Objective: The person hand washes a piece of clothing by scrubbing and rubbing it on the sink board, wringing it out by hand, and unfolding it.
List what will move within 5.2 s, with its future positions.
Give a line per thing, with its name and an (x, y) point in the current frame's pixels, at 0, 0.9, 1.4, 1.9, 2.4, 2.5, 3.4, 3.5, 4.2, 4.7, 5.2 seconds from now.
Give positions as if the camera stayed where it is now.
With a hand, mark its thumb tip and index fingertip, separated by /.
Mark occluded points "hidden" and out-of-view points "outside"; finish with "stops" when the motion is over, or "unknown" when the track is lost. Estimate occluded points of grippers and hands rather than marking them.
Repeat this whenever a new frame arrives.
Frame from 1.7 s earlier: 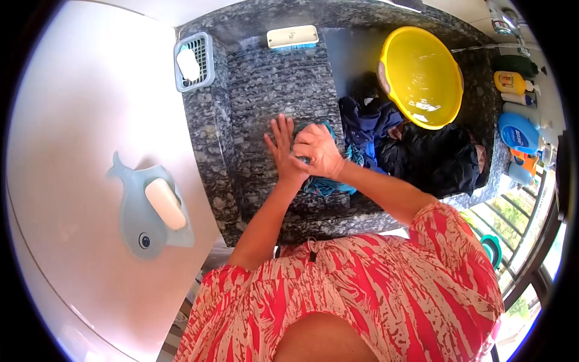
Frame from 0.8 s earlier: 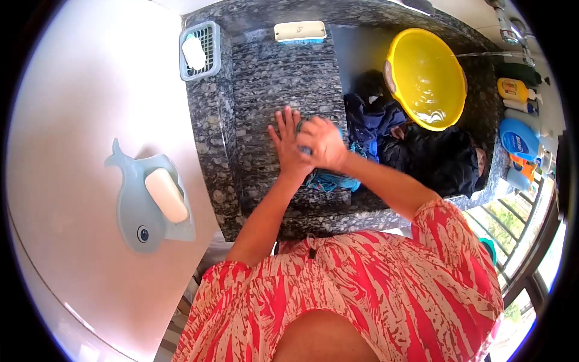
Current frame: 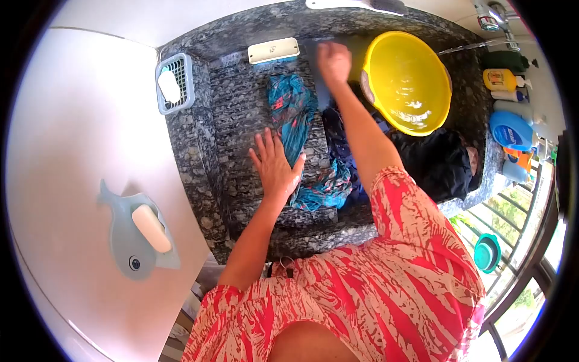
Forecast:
teal floral garment: (303, 140) (304, 148) (304, 153) (300, 144) (295, 141) (293, 137) (291, 159) (295, 147) (291, 131) (294, 139) (293, 145)
left hand: (302, 154)/(273, 134) (301, 155)/(275, 131) (301, 153)/(273, 130) (303, 151)/(276, 131) (276, 104)/(269, 106) (253, 100)/(256, 103) (240, 93)/(262, 94) (257, 95)/(272, 104) (263, 117)/(250, 110) (266, 100)/(263, 97) (257, 95)/(275, 100)
right hand: (321, 45)/(327, 43) (264, 104)/(268, 95) (267, 96)/(271, 88) (280, 54)/(284, 51) (301, 84)/(300, 76) (303, 92)/(302, 81) (250, 129)/(255, 117) (250, 129)/(255, 121) (322, 59)/(329, 54) (284, 94)/(284, 83) (267, 93)/(271, 102)

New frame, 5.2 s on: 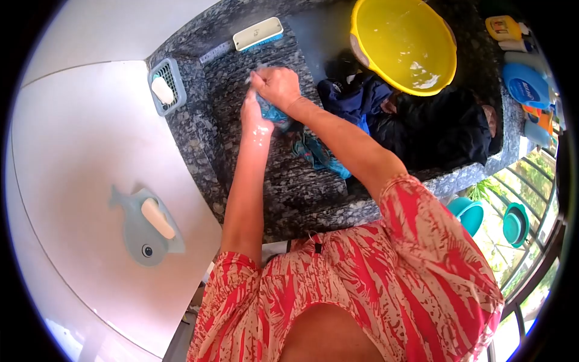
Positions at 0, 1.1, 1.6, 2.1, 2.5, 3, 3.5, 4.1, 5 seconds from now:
teal floral garment: (289, 122) (280, 116) (293, 127) (279, 132) (289, 143) (294, 150) (296, 145) (295, 137) (293, 127)
left hand: (245, 79)/(263, 81) (220, 137)/(221, 134) (296, 121)/(282, 80) (285, 161)/(263, 150) (296, 137)/(254, 122) (298, 136)/(262, 115) (297, 135)/(264, 113) unknown
right hand: (253, 76)/(260, 83) (337, 89)/(331, 89) (317, 118)/(320, 104) (253, 76)/(249, 61) (270, 109)/(266, 96) (264, 136)/(257, 125) (267, 141)/(272, 133) (318, 27)/(306, 35) (254, 86)/(259, 82)

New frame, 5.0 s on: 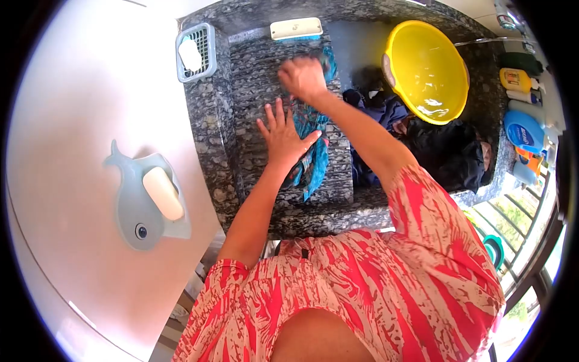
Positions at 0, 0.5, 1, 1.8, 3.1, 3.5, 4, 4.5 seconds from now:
teal floral garment: (313, 127) (313, 113) (295, 106) (312, 103) (317, 116) (319, 118) (307, 113) (307, 120)
left hand: (319, 135)/(287, 107) (318, 134)/(287, 102) (298, 159)/(284, 150) (327, 128)/(290, 104) (322, 136)/(294, 109) (329, 83)/(318, 72) (285, 72)/(275, 69) (289, 75)/(282, 78)
right hand: (284, 78)/(289, 75) (282, 71)/(284, 60) (295, 33)/(283, 23) (298, 61)/(300, 49) (298, 69)/(298, 51) (280, 49)/(285, 54) (305, 68)/(306, 66) (296, 73)/(302, 79)

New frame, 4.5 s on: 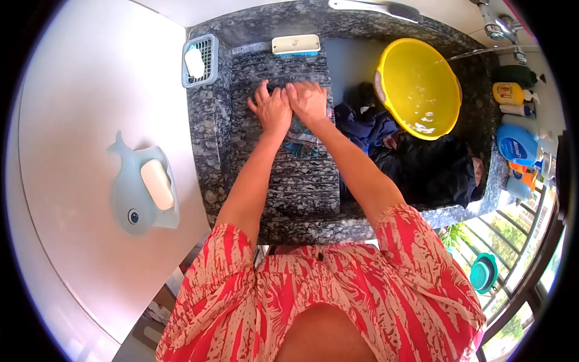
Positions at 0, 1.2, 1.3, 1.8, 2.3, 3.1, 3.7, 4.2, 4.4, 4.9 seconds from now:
teal floral garment: (299, 131) (303, 143) (298, 128) (299, 144) (301, 145) (291, 145) (290, 152) (344, 161) (357, 162) (305, 168)
left hand: (284, 88)/(277, 90) (288, 108)/(287, 114) (285, 90)/(283, 95) (296, 146)/(293, 141) (294, 125)/(291, 130) (264, 139)/(261, 144) (247, 134)/(258, 134) (163, 83)/(180, 77) (142, 45)/(159, 41) (243, 140)/(278, 128)
right hand: (290, 86)/(296, 92) (291, 107)/(297, 115) (288, 88)/(293, 92) (302, 145)/(301, 136) (298, 128)/(300, 128) (317, 158)/(318, 138) (325, 151)/(325, 140) (482, 144)/(481, 132) (519, 175)/(524, 154) (312, 228)/(294, 188)

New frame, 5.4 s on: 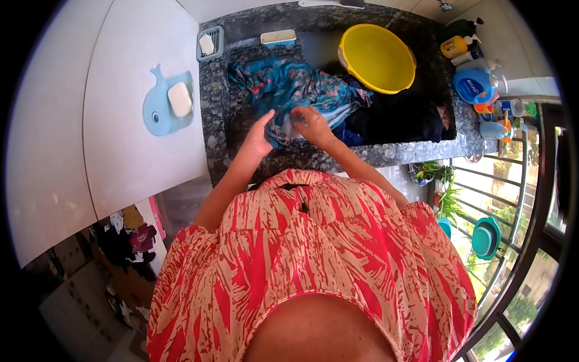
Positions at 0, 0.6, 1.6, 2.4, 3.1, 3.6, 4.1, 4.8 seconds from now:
teal floral garment: (291, 93) (291, 92) (336, 24) (320, 67) (304, 28) hidden hidden (302, 87)
left hand: (272, 110)/(280, 110) (282, 117)/(261, 98) outside (273, 27)/(294, 34) outside unknown
right hand: (296, 125)/(292, 112) (306, 103)/(308, 97) (435, 30)/(420, 22) (261, 67)/(278, 67) outside unknown

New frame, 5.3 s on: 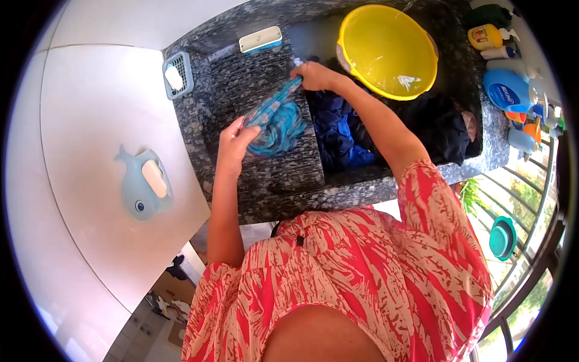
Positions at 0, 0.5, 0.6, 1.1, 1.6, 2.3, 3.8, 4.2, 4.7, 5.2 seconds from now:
teal floral garment: (276, 122) (261, 93) (271, 107) (282, 121) (280, 122) (275, 121) (279, 136) (265, 121) (239, 134) (259, 121)
left hand: (261, 127)/(259, 117) (256, 105)/(249, 88) (251, 116)/(243, 98) (272, 110)/(267, 110) (267, 97)/(267, 100) (263, 98)/(258, 103) (267, 112)/(266, 117) (241, 118)/(249, 116) (230, 129)/(239, 125) (246, 125)/(235, 120)
right hand: (297, 86)/(288, 79) (252, 78)/(231, 65) (282, 88)/(262, 75) (273, 104)/(278, 105) (267, 92)/(275, 100) (269, 96)/(272, 98) (271, 111)/(277, 113) (273, 128)/(273, 109) (225, 117)/(211, 98) (375, 32)/(369, 35)

